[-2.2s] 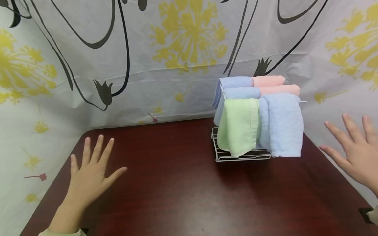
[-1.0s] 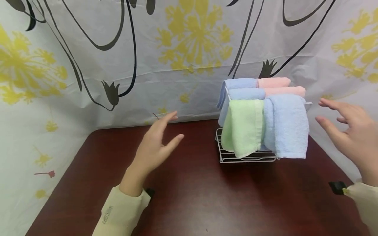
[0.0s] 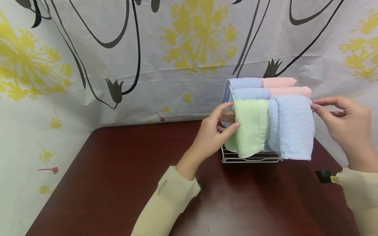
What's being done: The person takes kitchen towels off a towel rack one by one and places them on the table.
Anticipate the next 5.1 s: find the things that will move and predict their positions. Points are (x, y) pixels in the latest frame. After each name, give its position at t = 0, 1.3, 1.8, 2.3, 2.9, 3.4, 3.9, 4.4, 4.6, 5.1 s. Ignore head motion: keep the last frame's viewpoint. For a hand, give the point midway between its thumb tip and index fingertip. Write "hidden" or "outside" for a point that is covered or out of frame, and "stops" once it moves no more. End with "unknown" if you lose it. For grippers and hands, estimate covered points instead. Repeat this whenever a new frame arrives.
green towel: (249, 127) (249, 126) (247, 121) (248, 120) (250, 112) (241, 93) (215, 81) (185, 100) (177, 111) (155, 129)
left hand: (241, 114) (251, 106) (250, 101) (250, 99) (243, 92) (223, 82) (189, 78) (169, 86) (162, 93) (143, 109)

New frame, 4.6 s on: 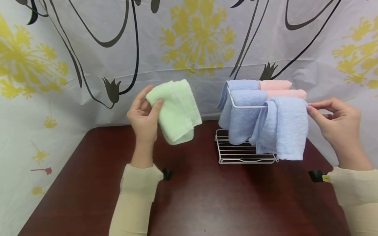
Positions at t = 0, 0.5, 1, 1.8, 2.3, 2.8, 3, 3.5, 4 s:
green towel: (177, 111) (155, 128) (145, 147) (141, 150) (141, 152) (140, 153) stops
left hand: (161, 93) (141, 108) (139, 125) (141, 128) (141, 134) (138, 135) (134, 136) (130, 135) (137, 129)

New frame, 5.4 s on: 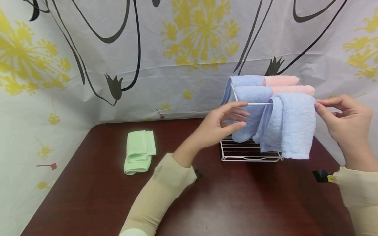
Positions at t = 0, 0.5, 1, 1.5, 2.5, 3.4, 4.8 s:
fluffy light blue towel: (290, 125) (290, 125) (290, 125) (292, 125) (273, 117) (255, 104) (216, 86)
left hand: (250, 115) (274, 110) (290, 104) (294, 101) (272, 98) (245, 89) (197, 81)

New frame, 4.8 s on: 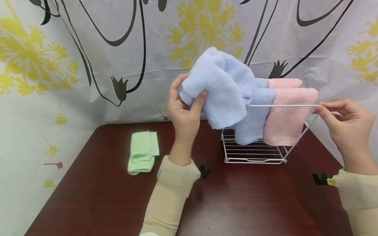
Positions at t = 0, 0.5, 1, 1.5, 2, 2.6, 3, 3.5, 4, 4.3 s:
fluffy light blue towel: (219, 88) (195, 103) (183, 124) (173, 143) (170, 145) (168, 148) (167, 148) (162, 141) stops
left hand: (201, 83) (186, 90) (177, 103) (172, 120) (171, 124) (168, 129) (161, 130) (155, 125) (176, 113) (195, 106)

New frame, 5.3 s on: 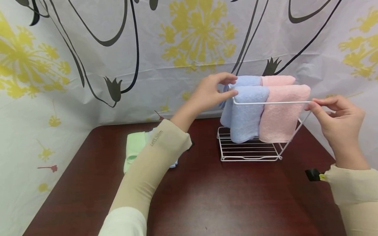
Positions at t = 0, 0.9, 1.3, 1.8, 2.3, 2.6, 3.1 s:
smooth light blue towel: (247, 114) (246, 114) (246, 114) (245, 113) (247, 110) (248, 109) (249, 106)
left hand: (241, 86) (253, 93) (252, 92) (252, 91) (252, 87) (252, 85) (251, 82)

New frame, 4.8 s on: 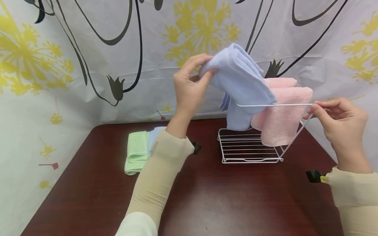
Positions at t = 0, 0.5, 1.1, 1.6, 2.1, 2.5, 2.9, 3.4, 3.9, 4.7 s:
smooth light blue towel: (240, 77) (215, 74) (191, 95) (189, 119) (190, 140) (190, 151) (187, 152) (188, 149) stops
left hand: (219, 64) (188, 63) (172, 74) (175, 97) (181, 116) (187, 125) (186, 125) (188, 122) (189, 123) (189, 125)
right hand: (317, 106) (317, 107) (318, 107) (317, 106) (317, 106) (317, 106) (318, 106) (317, 106) (314, 118) (311, 122)

